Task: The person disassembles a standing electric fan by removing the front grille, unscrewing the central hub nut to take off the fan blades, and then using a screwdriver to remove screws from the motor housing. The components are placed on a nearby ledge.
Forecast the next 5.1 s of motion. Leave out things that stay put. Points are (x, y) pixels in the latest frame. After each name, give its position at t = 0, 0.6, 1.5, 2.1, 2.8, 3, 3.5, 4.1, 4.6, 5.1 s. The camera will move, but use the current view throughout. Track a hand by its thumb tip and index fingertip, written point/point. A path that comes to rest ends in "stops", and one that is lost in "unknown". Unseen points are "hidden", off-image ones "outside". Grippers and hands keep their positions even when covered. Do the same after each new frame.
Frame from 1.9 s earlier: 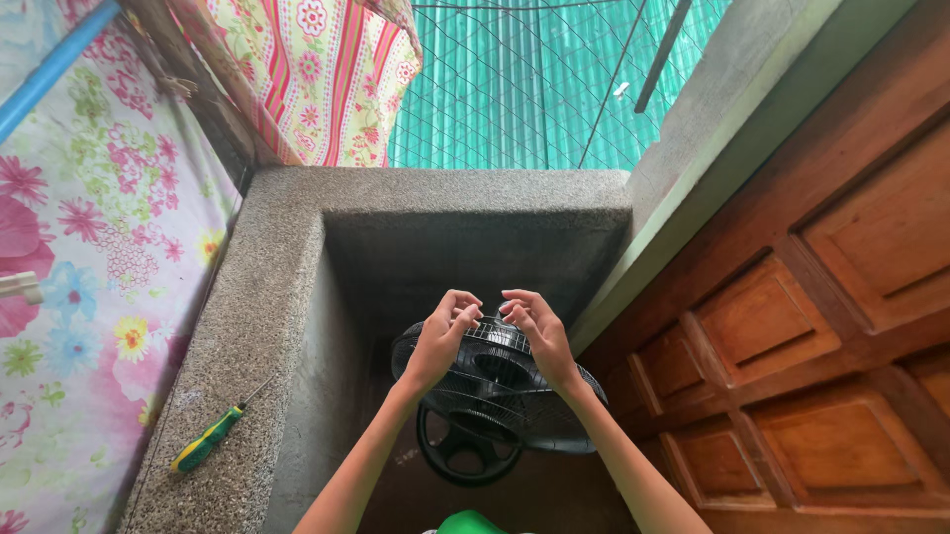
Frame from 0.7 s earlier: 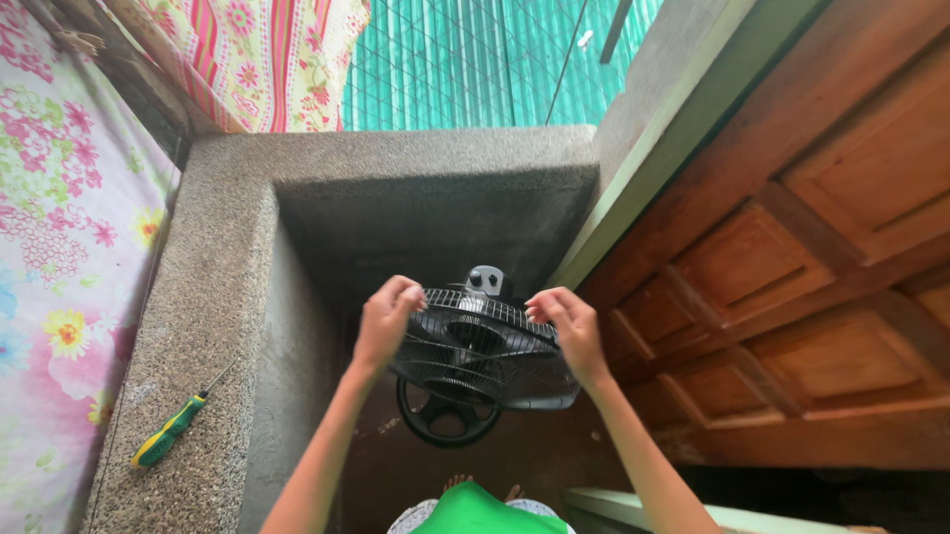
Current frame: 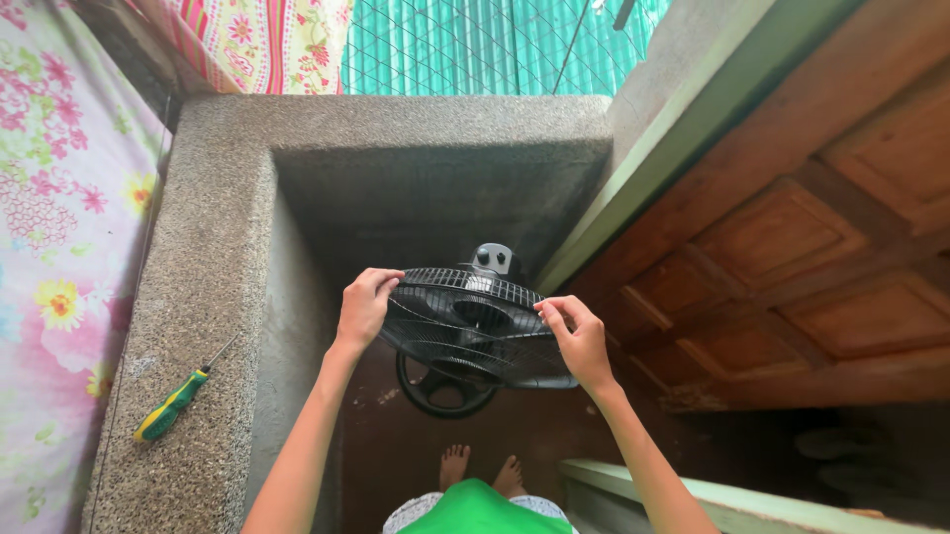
left hand: (396, 278)/(400, 273) (407, 290)/(399, 289) (428, 308)/(407, 311) (428, 306)/(399, 313) (422, 293)/(401, 304) (427, 292)/(395, 303) (418, 281)/(397, 305) (380, 281)/(378, 288) (358, 310)/(373, 310) (359, 306)/(378, 307)
right hand: (547, 307)/(539, 306) (552, 312)/(562, 312) (567, 312)/(585, 317) (562, 313)/(593, 316) (558, 319)/(589, 325) (556, 324)/(582, 332) (559, 323)/(583, 331) (562, 322)/(579, 332) (601, 355)/(585, 360) (579, 374)/(567, 371)

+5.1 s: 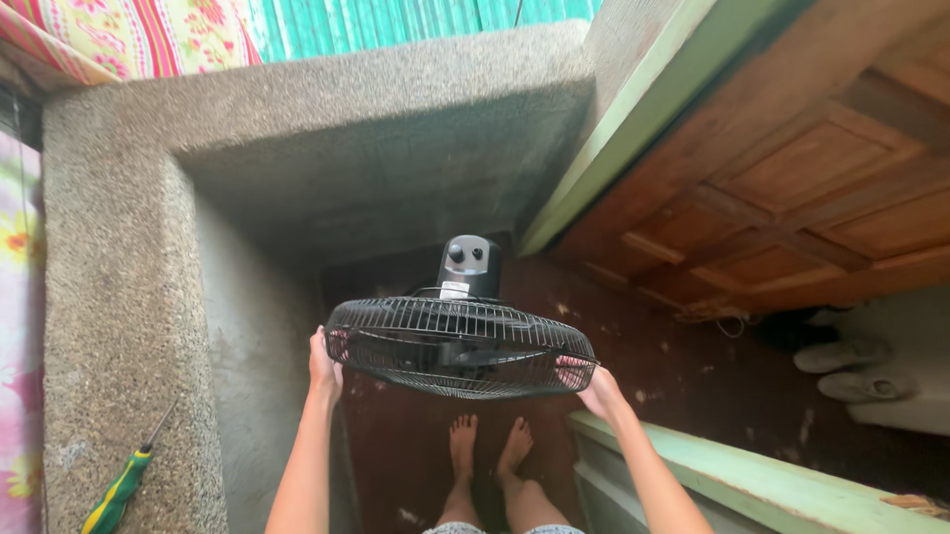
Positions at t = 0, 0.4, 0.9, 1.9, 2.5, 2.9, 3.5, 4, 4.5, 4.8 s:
black standing electric fan: (463, 316) (465, 318) (469, 323) (486, 318) (493, 316) (495, 309) (487, 308) (441, 307) (352, 321) (328, 316)
round wire front grille: (460, 365) (464, 384) (443, 385) (427, 381) (429, 379) (433, 374) (434, 372) (448, 356) (462, 348) (452, 344)
left hand: (319, 324)/(341, 319) (345, 333)/(355, 328) (309, 330)/(339, 336) (312, 332)/(341, 335) (305, 330)/(331, 329) (309, 331)/(338, 334) (310, 322)/(336, 322) (318, 330)/(339, 331) (365, 354)/(374, 349) (358, 363)/(371, 361)
right hand: (574, 355)/(561, 353) (589, 365)/(576, 359) (584, 371)/(570, 377) (572, 362)/(563, 374) (583, 368)/(572, 369) (584, 363)/(578, 366) (587, 356)/(585, 353) (456, 383)/(471, 315) (441, 364)/(418, 329) (457, 350)/(434, 320)

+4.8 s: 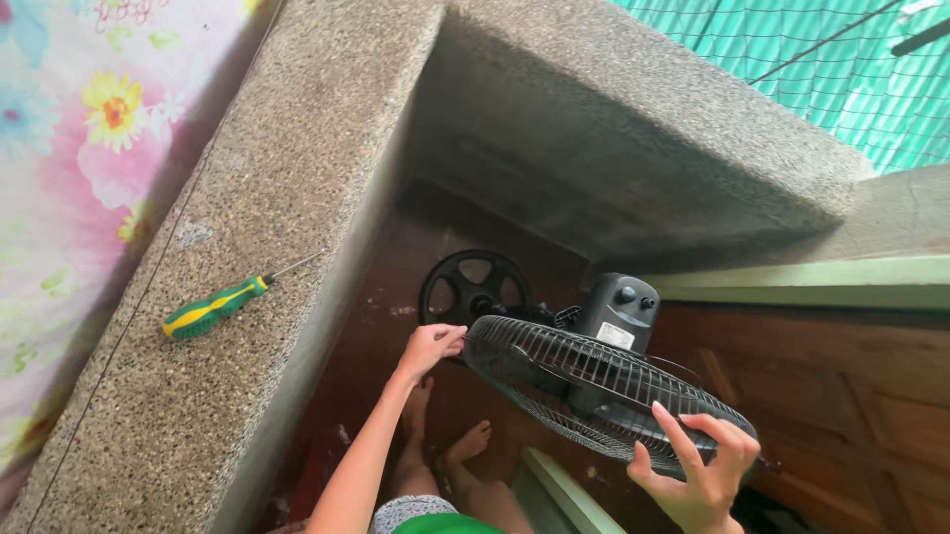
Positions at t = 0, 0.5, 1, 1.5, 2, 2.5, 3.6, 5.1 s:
black standing electric fan: (606, 356) (604, 359) (608, 357) (607, 361) (611, 380) (594, 356) stops
round wire front grille: (594, 406) (595, 410) (598, 409) (596, 413) (609, 441) (604, 481) outside (517, 78)
left hand: (460, 330)/(465, 333) (463, 339)/(467, 343) (460, 337)/(471, 345) (450, 321)/(458, 329) (431, 343)/(468, 374) (459, 375)/(457, 388) (125, 479)/(128, 471) (288, 13)/outside
right hand: (640, 444)/(659, 414) (642, 450)/(654, 419) (655, 446)/(664, 414) (646, 445)/(661, 421) (655, 482)/(676, 450) outside/(672, 519) outside (712, 147)/(709, 131)

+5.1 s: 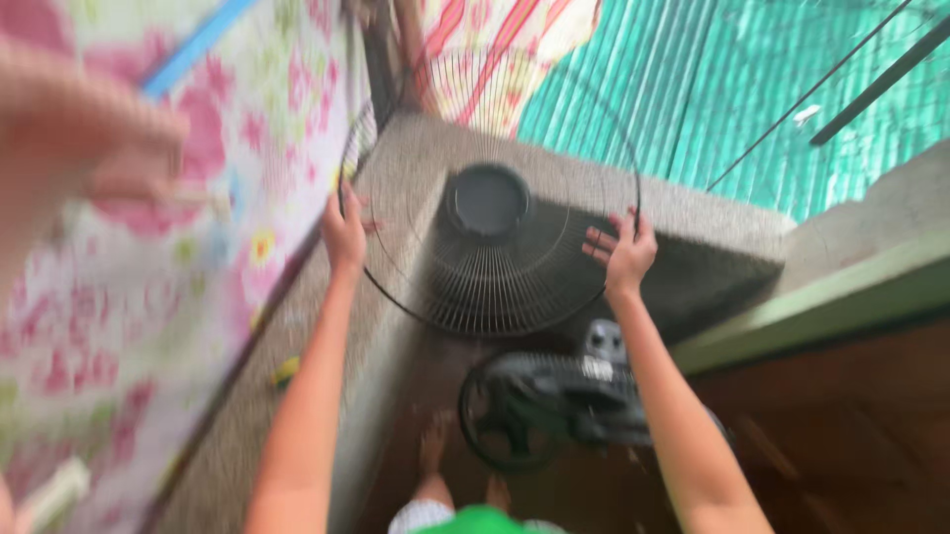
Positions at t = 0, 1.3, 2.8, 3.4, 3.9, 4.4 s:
black standing electric fan: (591, 389) (591, 389) (597, 397) (566, 378) stops
round wire front grille: (488, 200) (460, 183) (475, 183) stops
left hand: (349, 191)/(349, 181) (359, 186)/(352, 181) (607, 407)/(608, 377) (571, 444)/(578, 415) stops
right hand: (631, 216)/(629, 206) (556, 212)/(563, 212) (583, 458)/(573, 460) (572, 447)/(558, 444) (577, 439)/(565, 440) (577, 436)/(562, 441)

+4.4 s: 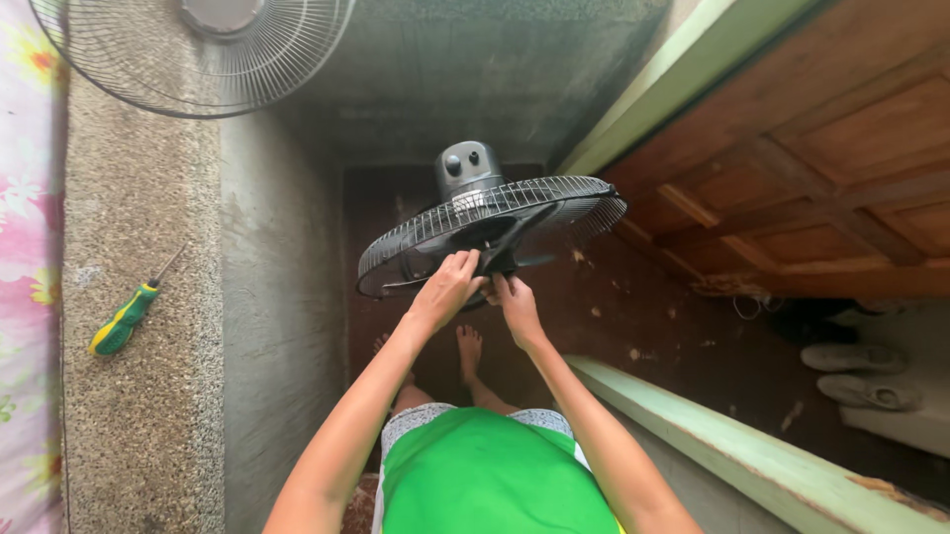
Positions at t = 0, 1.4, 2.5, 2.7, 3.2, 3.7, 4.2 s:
black standing electric fan: (484, 223) (484, 232) (509, 225) stops
left hand: (482, 287)/(478, 256) (481, 290)/(486, 250) (484, 275)/(484, 279) (487, 279)/(479, 283) (495, 282)/(478, 282) (479, 276)/(478, 278) (474, 277)/(502, 291)
right hand: (498, 278)/(488, 289) (502, 282)/(494, 298) (513, 288)/(515, 277) (513, 286)/(511, 278) (512, 295)/(517, 288) (508, 281)/(505, 267) (507, 290)/(512, 284)

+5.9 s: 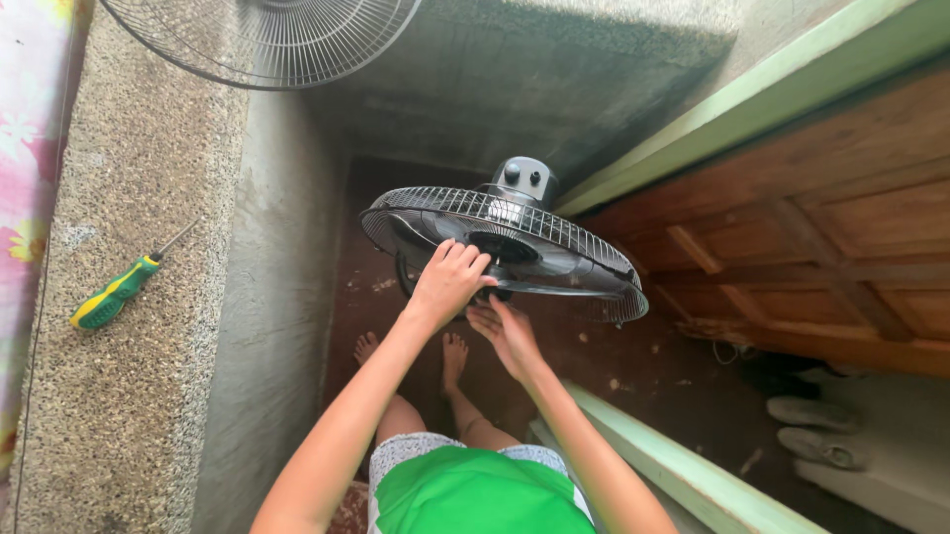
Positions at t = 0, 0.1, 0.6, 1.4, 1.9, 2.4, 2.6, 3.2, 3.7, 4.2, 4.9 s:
round black hub nut: (487, 300) (487, 298) (503, 302) (498, 307) (505, 308) (501, 310) (499, 310) (497, 310) (488, 328) (394, 254) (156, 137)
left hand: (494, 280)/(484, 258) (495, 282)/(486, 261) (501, 295)/(500, 263) (494, 299)/(497, 270) (492, 299)/(494, 270) (488, 298)/(492, 270) (488, 297)/(491, 269) (489, 299)/(492, 271) (494, 359)/(485, 306) (403, 275)/(365, 224) (130, 132)/(118, 118)
right hand: (496, 298)/(480, 300) (494, 295)/(476, 296) (502, 293)/(503, 295) (523, 315)/(481, 334) (507, 314)/(512, 312) (499, 309)/(495, 314) (519, 309)/(492, 317) (503, 309)/(495, 307) (497, 329)/(482, 327) (415, 241)/(391, 240) (201, 120)/(188, 135)

